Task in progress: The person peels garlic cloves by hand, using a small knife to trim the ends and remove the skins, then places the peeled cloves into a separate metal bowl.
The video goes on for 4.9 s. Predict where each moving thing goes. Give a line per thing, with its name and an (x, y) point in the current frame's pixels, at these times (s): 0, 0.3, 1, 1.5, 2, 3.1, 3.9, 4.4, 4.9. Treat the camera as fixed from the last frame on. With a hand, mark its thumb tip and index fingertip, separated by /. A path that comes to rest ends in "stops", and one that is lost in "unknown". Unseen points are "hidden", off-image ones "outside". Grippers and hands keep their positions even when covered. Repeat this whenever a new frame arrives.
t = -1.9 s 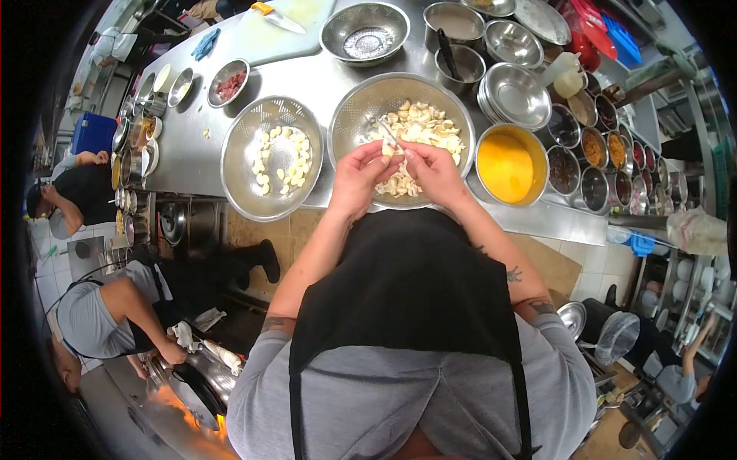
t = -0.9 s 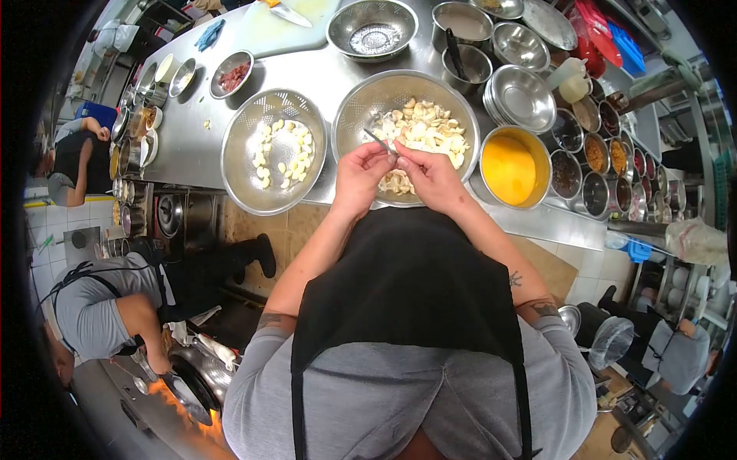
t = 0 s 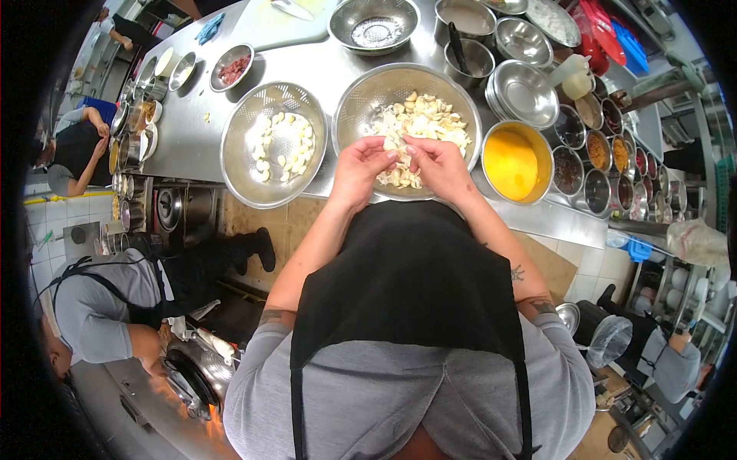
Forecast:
small paring knife with wooden handle: (398, 143) (389, 146) (396, 143) (408, 129) (413, 129) (399, 131) (390, 133) stops
left hand: (392, 153)/(390, 140) (392, 155)/(392, 141) (390, 157)/(390, 140) (388, 155)/(388, 140) (386, 159)/(383, 139) (380, 146)/(380, 133) (387, 148)/(377, 133) (386, 150)/(376, 128) (388, 151)/(375, 125)

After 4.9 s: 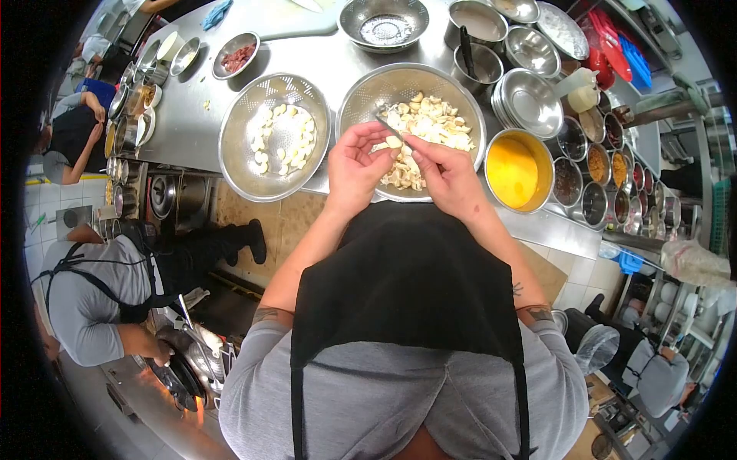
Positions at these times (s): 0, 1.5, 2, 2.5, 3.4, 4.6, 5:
small paring knife with wooden handle: (398, 136) (412, 134) (393, 146) (389, 148) (422, 137) (385, 153) (387, 141)
left hand: (395, 153)/(384, 125) (391, 155)/(390, 136) (384, 151)/(386, 135) (385, 153)/(386, 138) (376, 156)/(376, 139) (383, 158)/(385, 137) (387, 151)/(387, 134)
right hand: (417, 157)/(407, 137) (425, 149)/(416, 134) (411, 167)/(401, 133) (409, 167)/(398, 144) (430, 155)/(421, 133) (408, 172)/(397, 149) (411, 161)/(400, 142)

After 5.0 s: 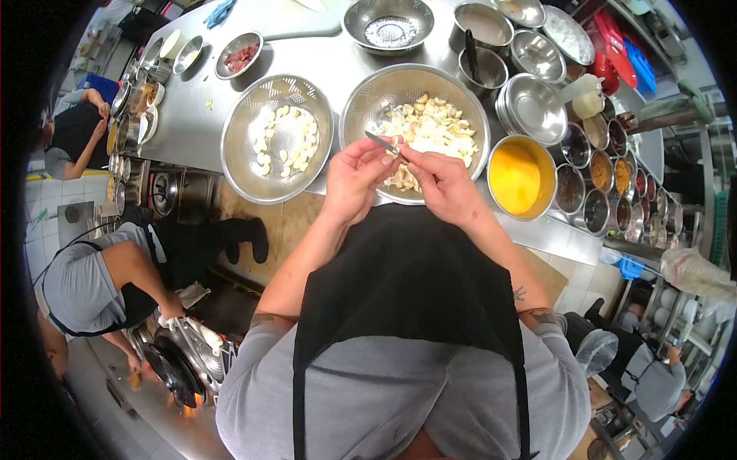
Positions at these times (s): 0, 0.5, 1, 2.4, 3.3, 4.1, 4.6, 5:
small paring knife with wooden handle: (390, 147) (393, 139) (388, 139) (437, 161) (442, 162) (421, 147) (417, 151) (418, 157)
garlic clove: hidden hidden hidden hidden (407, 147) (418, 154) (419, 156) (419, 163)
left hand: (389, 158)/(391, 140) (383, 149)/(390, 136) (389, 152)/(391, 133) (387, 140)/(389, 136) (409, 150)/(410, 147) (419, 157)/(422, 156) (422, 163)/(423, 167) (420, 168)/(422, 173)
right hand: (413, 168)/(403, 149) (412, 164)/(401, 140) (412, 165)/(400, 139) (434, 150)/(429, 156) (443, 154)/(437, 155) (435, 170)/(430, 154) stops

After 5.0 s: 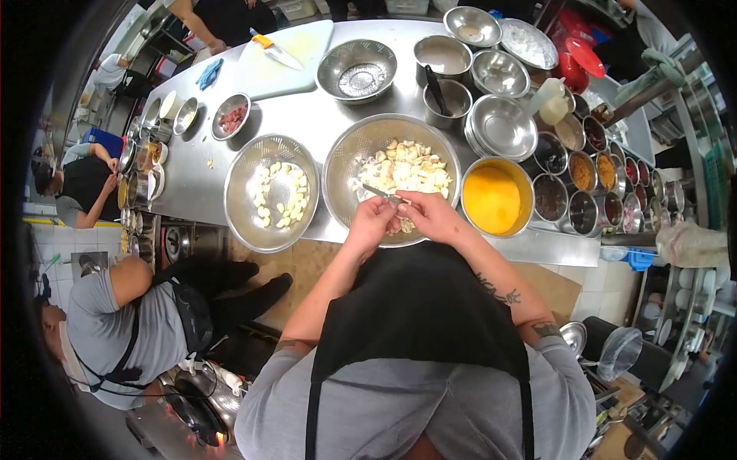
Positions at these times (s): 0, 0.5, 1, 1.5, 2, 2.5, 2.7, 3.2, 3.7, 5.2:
small paring knife with wooden handle: (390, 197) (392, 199) (392, 194) (395, 191) (396, 180) (399, 187) (398, 172) (403, 185) (373, 196) (375, 192)
garlic clove: (394, 202) (396, 202) (399, 203) (399, 199) (393, 203) (382, 195) (380, 193) (373, 192) (379, 190) (380, 194)
left hand: (395, 206)/(398, 211) (398, 207)/(398, 211) (406, 208)/(407, 207) (391, 205)/(399, 198) (390, 210)/(396, 197) (379, 200)/(382, 189) (378, 197)/(377, 187) (373, 194)/(374, 185) (377, 198)/(376, 184) (379, 201)/(380, 184)
right hand: (404, 209)/(400, 194) (406, 210)/(400, 196) (406, 205)/(403, 204) (407, 196)/(404, 203) (405, 188)/(404, 198) (406, 193)/(405, 198) (407, 190)/(402, 176) (407, 187)/(406, 196) (391, 211)/(384, 189) (396, 208)/(386, 190)

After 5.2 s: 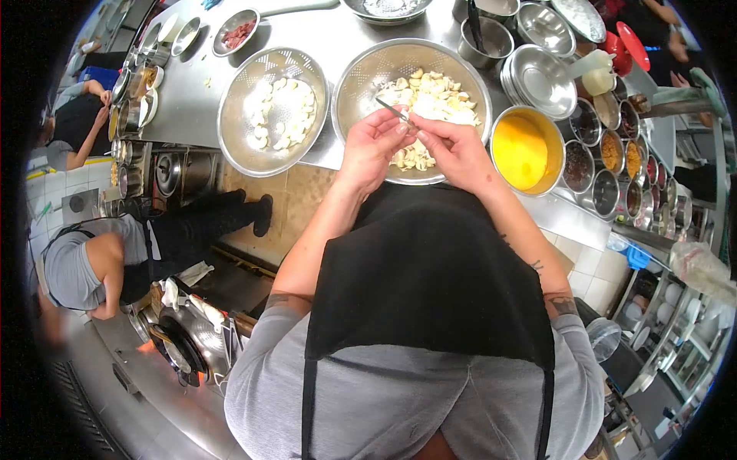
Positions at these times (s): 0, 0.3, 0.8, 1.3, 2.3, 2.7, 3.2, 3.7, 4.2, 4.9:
small paring knife with wooden handle: (400, 115) (402, 120) (412, 126) (417, 122) (429, 131) (425, 123) (426, 120) (433, 117) (404, 121) (399, 120)
garlic clove: (404, 118) (406, 117) (401, 122) (401, 126) (387, 121) (391, 121) (373, 103) (375, 106) (378, 108) (384, 110)
left hand: (402, 126)/(405, 107) (404, 125)/(407, 107) (399, 130)/(401, 111) (401, 136)/(400, 122) (385, 128)/(391, 118) (389, 128)/(395, 118) (371, 111)/(374, 103) (374, 114)/(378, 106) (379, 115)/(380, 106) (385, 118)/(387, 109)
right hand: (421, 137)/(412, 114) (424, 140)/(413, 119) (421, 135)/(409, 121) (425, 133)/(417, 122) (430, 131)/(426, 140) (428, 125)/(422, 130) (429, 123)/(424, 127) (434, 118)/(431, 116) (403, 129)/(408, 112) (399, 127)/(397, 112)

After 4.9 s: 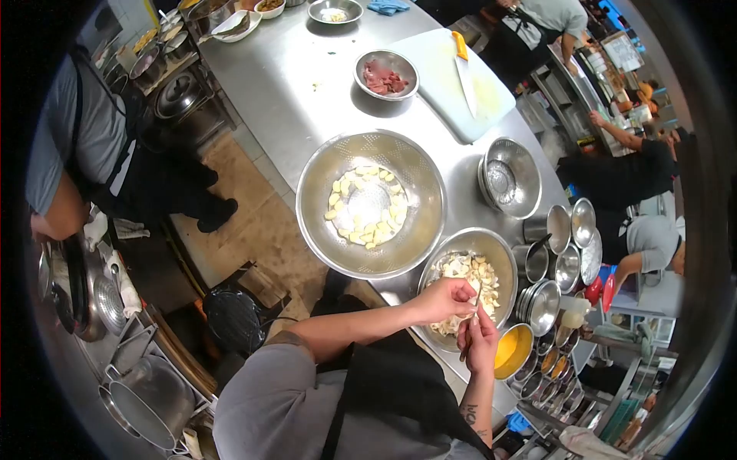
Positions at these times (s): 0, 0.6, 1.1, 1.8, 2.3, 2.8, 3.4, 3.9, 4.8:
small paring knife with wooden handle: (474, 312) (473, 308) (468, 303) (475, 314) (477, 312) (477, 317) (488, 320) (490, 314) (476, 319)
garlic clove: (473, 300) (469, 300) (463, 295) (469, 301) (471, 306) (471, 313) (472, 306) (477, 314) (488, 317)
left hand: (472, 308)/(474, 299) (466, 303)/(472, 297) (462, 304)/(466, 294) (466, 308)/(468, 300) (471, 314)/(468, 305) (469, 317)/(470, 312) (471, 310)/(473, 303) (475, 322)/(480, 310) (484, 320)/(492, 311)
right hand: (474, 318)/(475, 302) (474, 317)/(472, 302) (468, 316)/(466, 301) (475, 321)/(474, 308) (474, 324)/(484, 308) (475, 323)/(473, 313) (491, 324)/(481, 322) (490, 326)/(482, 321) (476, 328)/(475, 313)

